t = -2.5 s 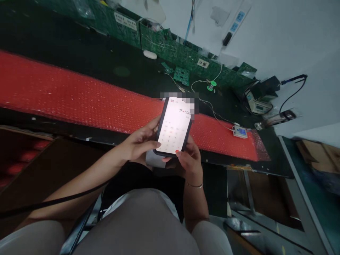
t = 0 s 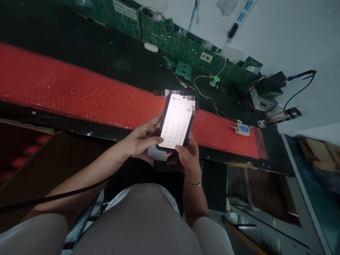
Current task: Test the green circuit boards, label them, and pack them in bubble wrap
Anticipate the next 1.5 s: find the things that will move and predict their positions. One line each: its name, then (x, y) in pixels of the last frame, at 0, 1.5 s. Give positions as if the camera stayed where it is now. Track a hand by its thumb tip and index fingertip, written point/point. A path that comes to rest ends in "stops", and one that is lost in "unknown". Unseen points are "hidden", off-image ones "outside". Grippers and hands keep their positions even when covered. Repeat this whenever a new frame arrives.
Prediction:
right hand: (174, 146)/(178, 128) (164, 145)/(176, 129)

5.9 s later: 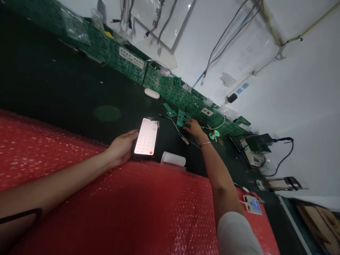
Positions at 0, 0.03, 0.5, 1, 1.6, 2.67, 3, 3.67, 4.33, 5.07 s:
black smartphone: (146, 137) (146, 137) (146, 138) (146, 138) (147, 138) (153, 131) (156, 137) (157, 138) (155, 138) (152, 137)
right hand: (183, 128)/(184, 124) (184, 128)/(184, 124) (186, 128)/(186, 124) (188, 127)/(188, 123) (185, 130)/(185, 125) (165, 142)/(160, 145) (162, 151)/(163, 143) (155, 156)/(162, 144) (152, 160)/(158, 143) (160, 143)/(158, 141)

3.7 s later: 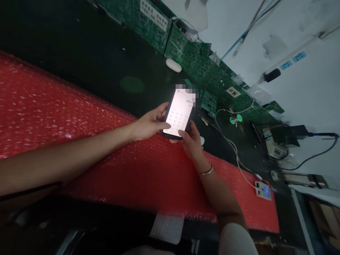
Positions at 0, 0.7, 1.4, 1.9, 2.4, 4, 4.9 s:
black smartphone: (179, 113) (177, 112) (173, 111) (172, 116) (175, 117) (168, 113) (168, 113)
left hand: (173, 128)/(178, 105) (170, 121)/(177, 104) (167, 108)/(167, 99) (161, 94)/(160, 100) (162, 103)/(160, 104) outside unknown
right hand: (178, 130)/(183, 120) (176, 133)/(179, 119) (182, 118)/(178, 116) (213, 123)/(210, 128) (185, 171)/(184, 166) unknown

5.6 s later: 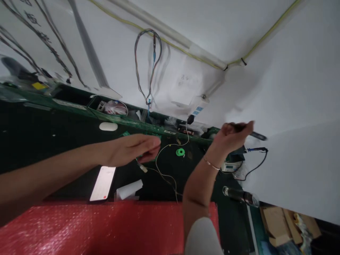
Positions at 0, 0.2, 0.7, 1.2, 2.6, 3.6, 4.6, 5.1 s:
black marker pen: (250, 132) (218, 103) (202, 97) (201, 96) (205, 99) (186, 153) (106, 190) (86, 158)
black marker cap: (158, 110) (173, 104) (183, 84) (183, 84) (185, 83) (133, 161) (42, 232) hidden
left hand: (165, 138)/(150, 154) (175, 111)/(172, 109) (185, 88)/(184, 88) (185, 88)/(182, 89) (183, 88)/(186, 86) (136, 165)/(142, 158) (39, 246)/(54, 249) unknown
right hand: (241, 118)/(213, 116) (211, 91)/(210, 87) (194, 86)/(196, 89) (193, 86)/(194, 90) (198, 89)/(199, 90) (171, 149)/(164, 158) (57, 205)/(67, 216) (110, 227)/(109, 243)

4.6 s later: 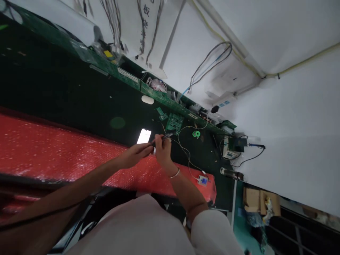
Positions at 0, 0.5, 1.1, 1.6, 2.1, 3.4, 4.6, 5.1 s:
black marker pen: (162, 139) (142, 118) (123, 99) (123, 99) (123, 99) (123, 99) hidden hidden
roll of white labels: (160, 150) (160, 150) (160, 150) (160, 150) (160, 150) (160, 147) (161, 139) (162, 138)
right hand: (160, 133)/(156, 142) (159, 161)/(158, 170) (155, 171)/(155, 170) (147, 160)/(142, 154) (146, 155)/(146, 147) (162, 148)/(165, 142) (165, 139)/(166, 135) (165, 146)/(166, 143)

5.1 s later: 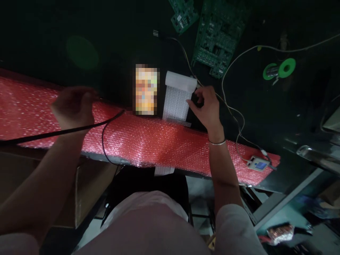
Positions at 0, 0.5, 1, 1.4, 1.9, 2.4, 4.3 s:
roll of white labels: (181, 84) (181, 84) (184, 77) (188, 68) (192, 60) (194, 49) (191, 54)
small blade tool with taped handle: (199, 87) (199, 87) (209, 91) (173, 134) (170, 140) (170, 140) (192, 127)
left hand: (92, 94)/(93, 91) (168, 88)/(168, 67) (178, 80)/(185, 69) (180, 72)/(185, 57) (179, 67)/(187, 50) (178, 60)/(186, 35) (183, 60)/(180, 41)
right hand: (188, 102)/(191, 95) (190, 112)/(190, 108) (214, 96)/(211, 94) (180, 136)/(175, 134) (174, 141)/(170, 139) (174, 142)/(170, 140) (199, 131)/(194, 124)

